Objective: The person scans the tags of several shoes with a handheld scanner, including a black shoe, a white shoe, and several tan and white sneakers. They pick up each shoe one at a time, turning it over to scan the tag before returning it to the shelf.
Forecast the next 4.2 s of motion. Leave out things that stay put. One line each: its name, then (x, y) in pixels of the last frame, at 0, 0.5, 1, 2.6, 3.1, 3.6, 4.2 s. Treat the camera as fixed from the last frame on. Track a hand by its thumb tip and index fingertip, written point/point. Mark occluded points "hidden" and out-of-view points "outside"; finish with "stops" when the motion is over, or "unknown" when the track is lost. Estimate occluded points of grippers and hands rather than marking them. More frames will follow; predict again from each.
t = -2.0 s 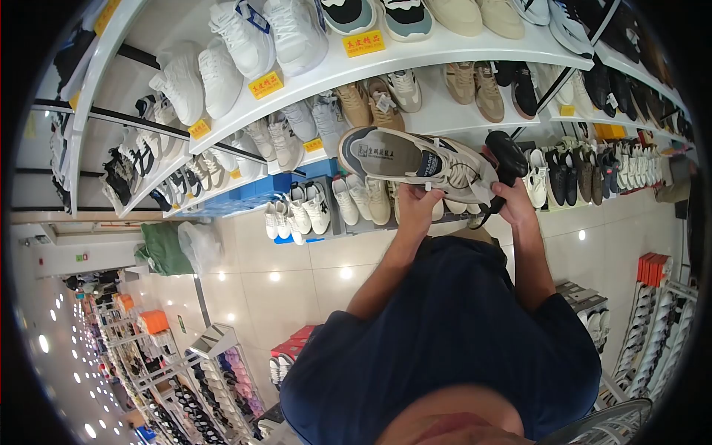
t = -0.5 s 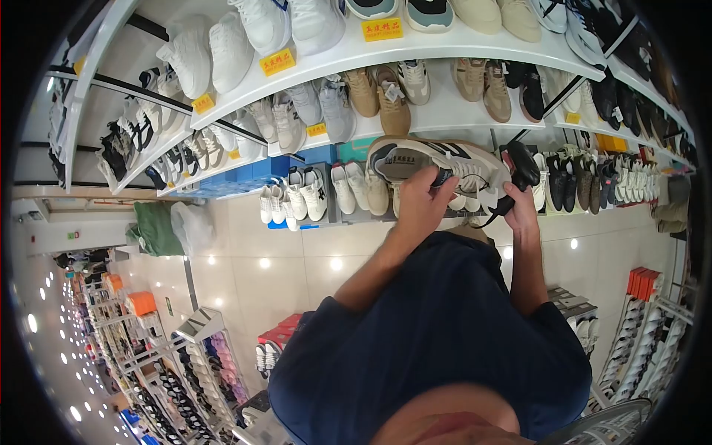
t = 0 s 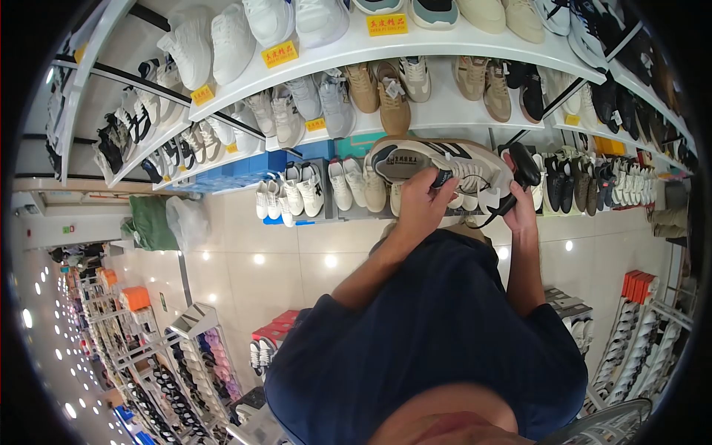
black handheld barcode scanner: (523, 166) (524, 165) (522, 162) (526, 163) (529, 162) (529, 160) (549, 150)
cream sneaker with navy stripes: (439, 167) (440, 165) (441, 168) (440, 163) (441, 160) (440, 159) (460, 152)
left hand: (453, 181)/(447, 185) (454, 181)/(447, 185) (447, 177)/(441, 179) (440, 171)/(441, 184) (440, 168)/(443, 179) (440, 166)/(444, 177) (429, 152)/(431, 153)
right hand: (512, 183)/(511, 156) (515, 182)/(510, 155) (511, 180)/(509, 153) (511, 179)/(510, 153) (512, 179)/(513, 151) (512, 177)/(514, 148) (528, 163)/(530, 134)

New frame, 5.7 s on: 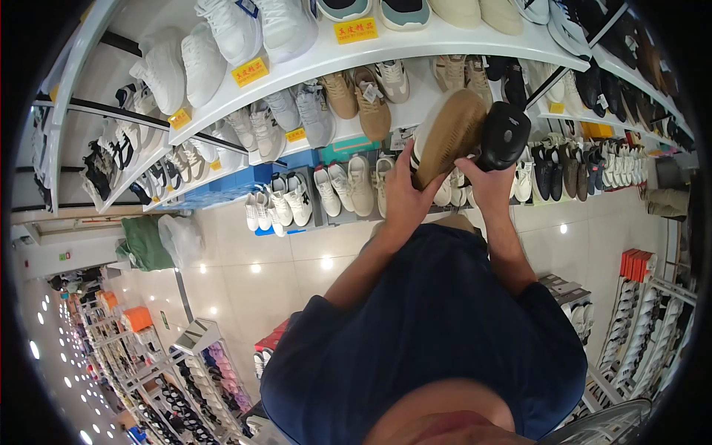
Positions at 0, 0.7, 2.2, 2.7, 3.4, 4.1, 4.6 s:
black handheld barcode scanner: (503, 136) (534, 128) (511, 143) (465, 168) (463, 169) (475, 195) (477, 190)
cream sneaker with navy stripes: (447, 138) (470, 146) (444, 160) (388, 183) (429, 130) (432, 93) (428, 90)
left hand: (443, 178)/(408, 142) (436, 178)/(408, 139) (378, 181)/(418, 177) (316, 155)/(340, 151) (435, 163)/(414, 148) (432, 107)/(422, 100) (442, 115)/(414, 99)
right hand: (454, 160)/(474, 143) (502, 140)/(511, 123) (482, 163)/(490, 131) (454, 189)/(453, 169) (442, 179)/(446, 174) (464, 210)/(465, 206) (469, 204)/(470, 202)

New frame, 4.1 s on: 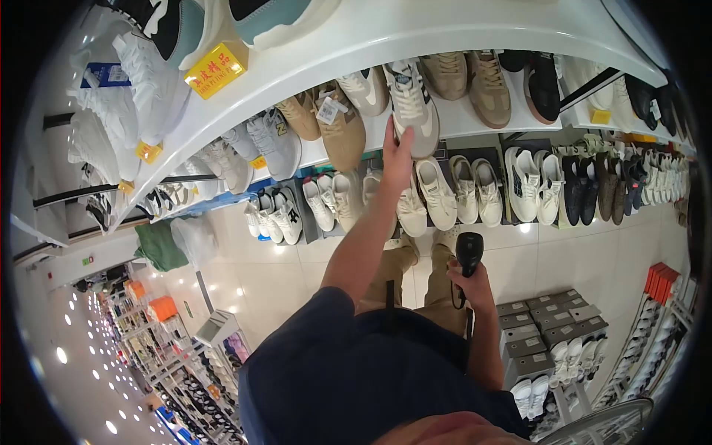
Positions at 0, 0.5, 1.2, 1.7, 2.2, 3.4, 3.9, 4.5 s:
black handheld barcode scanner: (469, 251) (474, 245) (471, 244) (481, 235) (481, 224) (524, 184) (523, 276) (363, 392)
cream sneaker with navy stripes: (364, 91) (364, 91) (364, 91) (375, 99) (378, 105) (445, 260) (411, 266) (330, 307)
left hand: (410, 128)/(401, 113) (431, 133)/(388, 113) (426, 119)/(380, 103) (371, 64)/(351, 56) (367, 69)/(353, 61) (433, 287)/(436, 246) (361, 284)/(384, 267) (255, 279)/(279, 275)
right hand: (451, 273)/(454, 264) (457, 267)/(462, 260) (456, 267)/(461, 261) (467, 258)/(471, 254) (468, 247)/(473, 244) (499, 215)/(502, 196) (444, 304)/(485, 251) (329, 414)/(342, 334)

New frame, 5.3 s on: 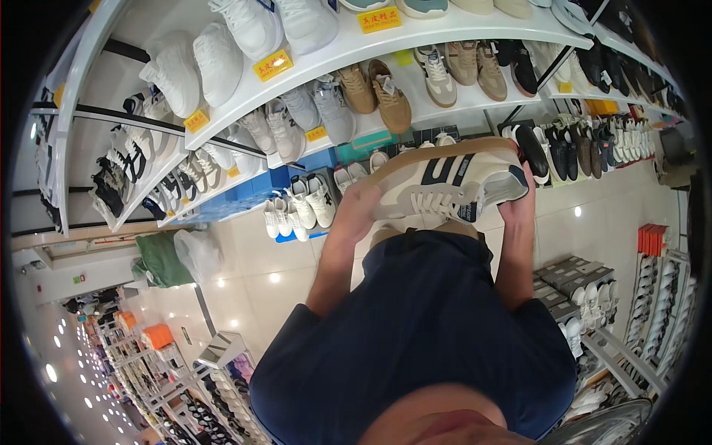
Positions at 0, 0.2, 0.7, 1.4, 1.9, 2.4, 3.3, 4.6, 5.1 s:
black handheld barcode scanner: (530, 150) (533, 145) (525, 142) (509, 145) (432, 150) (412, 131) (474, 108) (496, 143) (486, 139)
cream sneaker with navy stripes: (447, 184) (451, 183) (463, 199) (449, 208) (410, 218) (394, 205) (433, 165) (417, 85) (421, 88)
left hand: (377, 188)/(389, 178) (390, 196)/(395, 184) (422, 247)/(423, 193) (390, 261)/(386, 220) (346, 275)/(352, 219) (325, 238)/(345, 220) (445, 184)/(414, 142) (426, 52)/(412, 43) (423, 52)/(412, 45)
right hand: (525, 160)/(509, 141) (533, 156)/(513, 138) (530, 155)/(510, 139) (517, 160)/(496, 140) (432, 167)/(429, 146) (410, 143)/(402, 136) (451, 124)/(459, 121) (487, 152)/(487, 154) (478, 150)/(479, 152)

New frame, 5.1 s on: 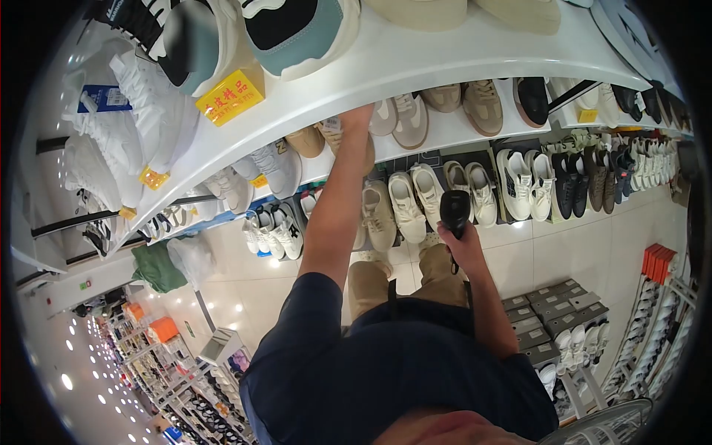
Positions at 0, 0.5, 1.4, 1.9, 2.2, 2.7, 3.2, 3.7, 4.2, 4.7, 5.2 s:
black handheld barcode scanner: (455, 210) (379, 154) (418, 175) (422, 182) (424, 185) (416, 188) (408, 192) (411, 196) (432, 194) stops
cream sneaker with navy stripes: (382, 116) (330, 163) (373, 114) stops
left hand: (370, 77)/(355, 66) (336, 147)/(307, 127) (361, 78)/(348, 68) unknown
right hand: (439, 228)/(443, 227) (369, 176)/(374, 165) (408, 193)/(410, 191) (412, 202)/(417, 202) (415, 207)/(415, 202) (406, 209)/(408, 206) (397, 211)/(399, 210) (402, 214)/(401, 214) (420, 210)/(418, 209) (429, 206)/(426, 206) (424, 205)/(423, 206)

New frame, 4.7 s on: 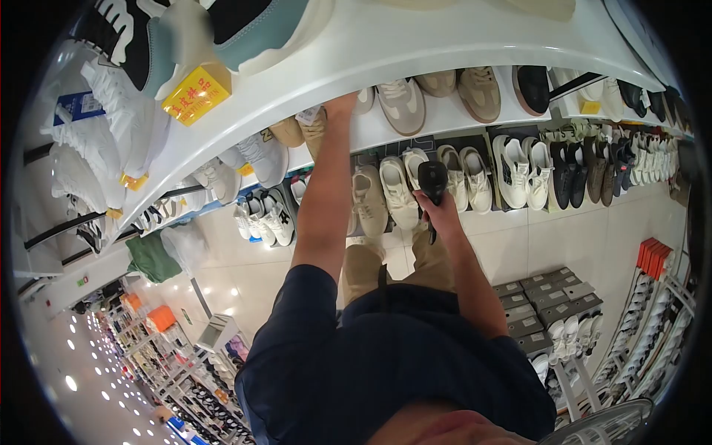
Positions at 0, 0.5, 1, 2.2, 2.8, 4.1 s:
black handheld barcode scanner: (433, 180) (428, 179) (444, 176) (445, 185) (456, 194) (450, 189)
left hand: (360, 68)/(341, 55) (360, 75)/(342, 62) (414, 126)/(390, 120) (397, 128)/(381, 123) (353, 66)/(338, 55) (358, 69)/(342, 61)
right hand: (420, 196)/(417, 195) (415, 194)/(413, 195) (432, 192)/(427, 190) (432, 198)/(427, 198) (442, 207)/(438, 205) (436, 202)/(432, 201)

